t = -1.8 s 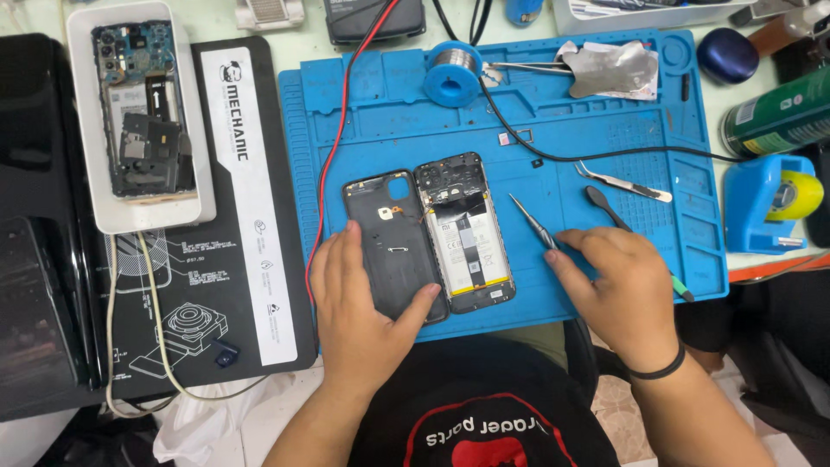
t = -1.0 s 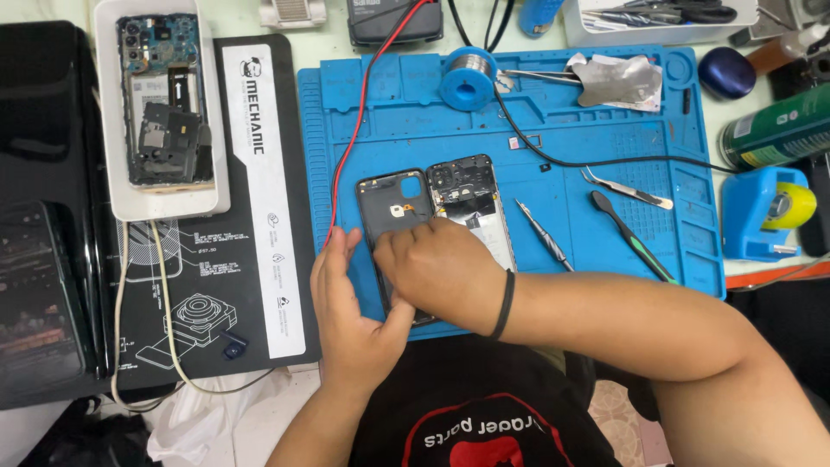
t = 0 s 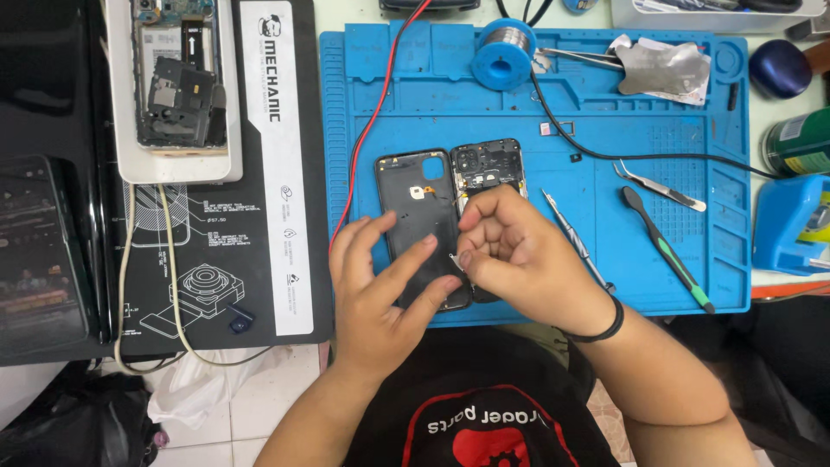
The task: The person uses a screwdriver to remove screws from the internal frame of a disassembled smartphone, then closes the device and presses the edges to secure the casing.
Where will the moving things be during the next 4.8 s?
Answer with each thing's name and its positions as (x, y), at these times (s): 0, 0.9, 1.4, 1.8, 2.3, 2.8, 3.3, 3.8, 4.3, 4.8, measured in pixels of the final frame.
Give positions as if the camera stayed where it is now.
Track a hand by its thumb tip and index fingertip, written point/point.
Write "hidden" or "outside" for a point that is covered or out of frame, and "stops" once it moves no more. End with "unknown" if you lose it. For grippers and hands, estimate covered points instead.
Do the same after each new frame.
silver precision screwdriver: (576, 241) (576, 241) (576, 241) (576, 241) (576, 241) (576, 241) (576, 241) (576, 241) (499, 233) (503, 237)
tiny silver metal bracket: (455, 259) (491, 213) (511, 187) hidden hidden hidden hidden hidden hidden hidden
left hand: (455, 284)/(431, 243) (451, 285)/(416, 251) (442, 276)/(413, 242) (443, 275)/(411, 241) (442, 275)/(411, 239) (440, 275)/(410, 238) (439, 278)/(409, 243) (441, 276)/(406, 235) (441, 268)/(363, 209) (432, 260)/(395, 214)
right hand: (465, 262)/(466, 230) (525, 221)/(499, 206) (523, 194)/(520, 175) (456, 173)/(454, 162) (450, 175)/(453, 166) (448, 176)/(454, 162) (477, 172)/(458, 163) (567, 254)/(586, 225) (522, 250)/(517, 228) (516, 253)/(513, 225)

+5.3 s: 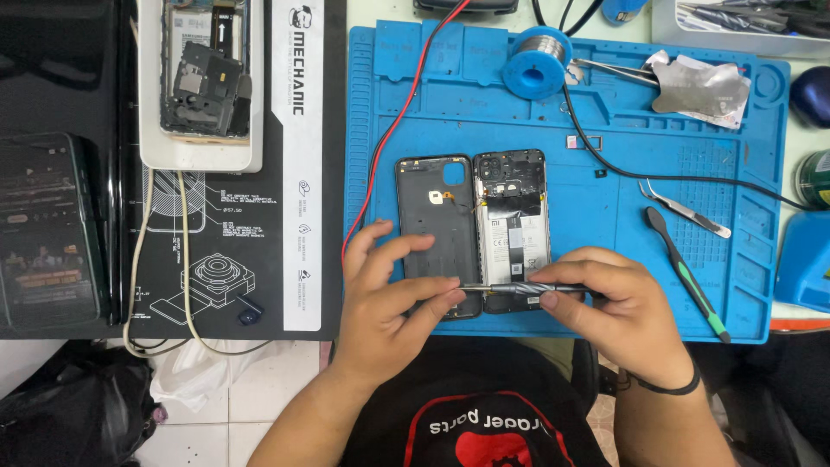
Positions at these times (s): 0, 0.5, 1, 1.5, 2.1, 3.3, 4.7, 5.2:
silver precision screwdriver: (525, 288) (513, 335) (581, 204) (507, 191) (470, 198) (481, 205) (501, 277) (514, 292)
left hand: (457, 301)/(453, 284) (464, 374)/(448, 323) (469, 293)/(364, 203) (464, 287)/(369, 199) (462, 289)/(370, 202) (459, 289)/(376, 209) (432, 293)/(424, 285) (448, 306)/(442, 298)
right hand: (547, 306)/(539, 281) (538, 336)/(521, 324) (614, 204)/(619, 186) (545, 196)/(545, 180) (497, 200)/(514, 184) (502, 216)/(518, 195) (512, 277)/(516, 264) (529, 291)/(533, 282)

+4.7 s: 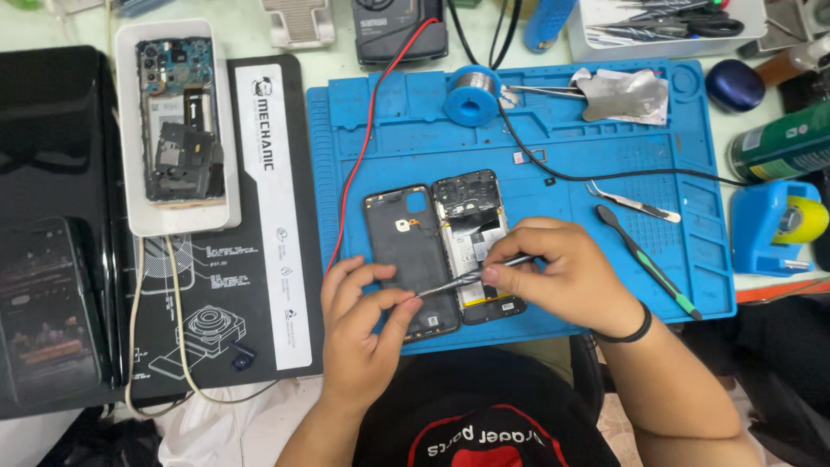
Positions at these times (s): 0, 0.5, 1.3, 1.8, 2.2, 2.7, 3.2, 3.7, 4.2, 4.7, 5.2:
silver precision screwdriver: (472, 276) (486, 290) (476, 180) (455, 190) hidden hidden hidden (569, 230) (555, 237) stops
dark phone back cover: (410, 261) (410, 261) (410, 261) (410, 261) (410, 261) (410, 261) (410, 261) (410, 261) (433, 261) (448, 259) (457, 251)
left hand: (417, 305)/(409, 298) (434, 315)/(427, 308) (442, 300)/(371, 240) (437, 300)/(368, 240) (438, 298)/(369, 239) (440, 300)/(369, 239) (444, 301)/(373, 240) (443, 298)/(374, 237) (379, 318)/(346, 270) (415, 306)/(426, 272) (473, 317)/(438, 261)
right hand: (488, 278)/(491, 266) (506, 289)/(509, 280) (477, 196)/(488, 177) (460, 196)/(456, 177) (438, 195)/(448, 170) (457, 199)/(474, 175) (460, 198)/(460, 180) (587, 241)/(583, 232) (462, 357)/(440, 336) (468, 349)/(474, 340) (479, 350)/(487, 336)

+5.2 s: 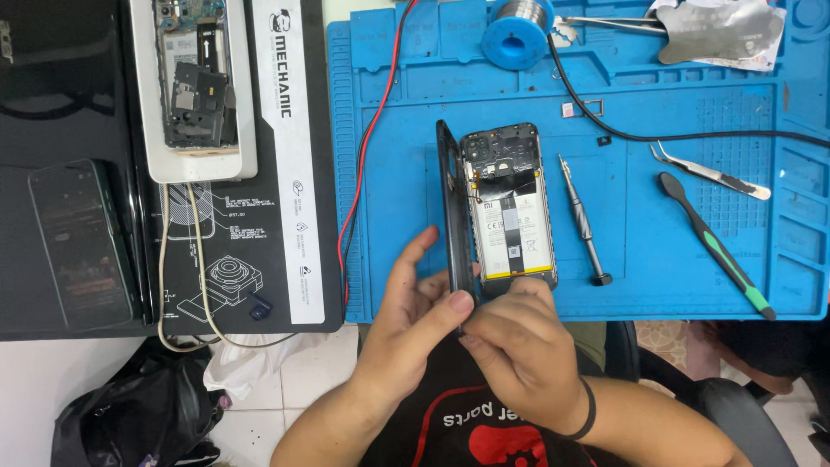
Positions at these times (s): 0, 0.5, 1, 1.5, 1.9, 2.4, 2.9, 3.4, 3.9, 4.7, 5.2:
dark phone back cover: (455, 223) (451, 226) (460, 234) (436, 234) (441, 238) (423, 246) (430, 260) (451, 276) (455, 275) (457, 256) (458, 256)
black smartphone body with yellow-edged battery: (508, 210) (504, 211) (501, 217) (489, 218) (486, 221) (490, 229) (495, 247) (512, 256) (506, 256) (494, 242) (493, 246)
left hand: (460, 299)/(435, 232) (468, 305)/(436, 234) (473, 329)/(430, 231) (457, 325)/(412, 232) (454, 329)/(411, 231) (451, 344)/(426, 248) (472, 377)/(437, 257) (489, 408)/(458, 273) (493, 406)/(459, 268) (491, 376)/(456, 251) (487, 383)/(453, 254)
right hand: (463, 334)/(471, 321) (514, 287)/(542, 231) (507, 281)/(555, 198) (508, 287)/(564, 195) (511, 268)/(558, 191) (514, 280)/(519, 266) (535, 316)/(543, 290) (549, 329)/(559, 298) (546, 326)/(551, 299) (555, 295)/(514, 259) (540, 312)/(512, 268)

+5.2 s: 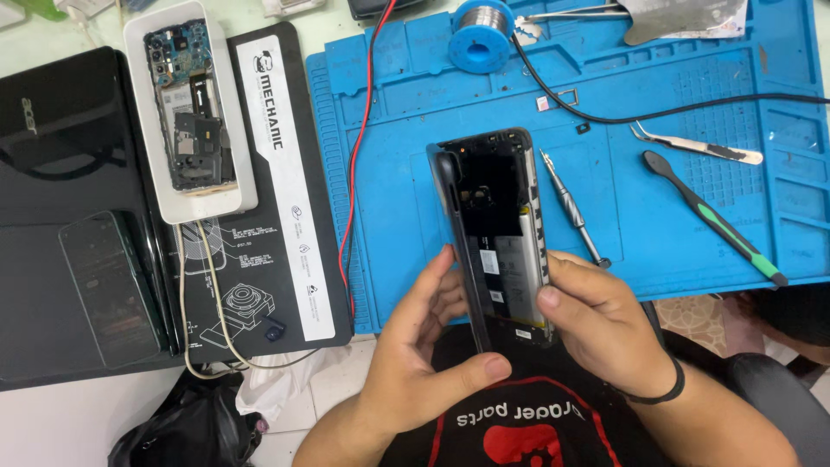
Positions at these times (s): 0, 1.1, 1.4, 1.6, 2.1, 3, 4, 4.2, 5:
dark phone back cover: (459, 249) (435, 228) (469, 220) (479, 236) (476, 249) hidden hidden hidden hidden
black smartphone body with yellow-edged battery: (499, 239) (470, 239) (474, 260) (475, 265) (472, 290) (443, 297) (447, 309) (453, 309) (455, 308)
left hand: (499, 368)/(452, 247) (459, 287)/(467, 259) (452, 274)/(460, 226) (455, 256)/(467, 218) (472, 282)/(473, 248) (416, 254)/(419, 223) (447, 278)/(420, 234) (450, 276)/(428, 237) (460, 279)/(437, 236)
right hand: (546, 294)/(514, 255) (517, 228)/(541, 161) (503, 244)/(508, 204) (500, 257)/(510, 218) (503, 272)/(529, 229) (468, 316)/(525, 321) (509, 325)/(497, 294) (514, 320)/(502, 299) (514, 316)/(511, 302)

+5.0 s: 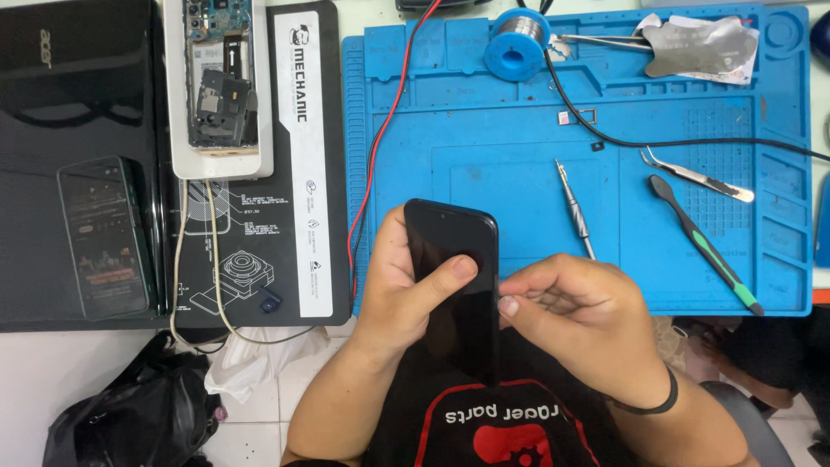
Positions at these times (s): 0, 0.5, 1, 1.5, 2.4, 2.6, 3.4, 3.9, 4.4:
black smartphone body with yellow-edged battery: (455, 291) (466, 292) (482, 289) stops
left hand: (466, 261)/(447, 219) (477, 264)/(453, 218) (496, 260)/(472, 210) (493, 259)/(469, 213) stops
right hand: (509, 307)/(507, 292) (525, 304)/(521, 291) (544, 295)/(541, 284) (537, 296)/(536, 285) stops

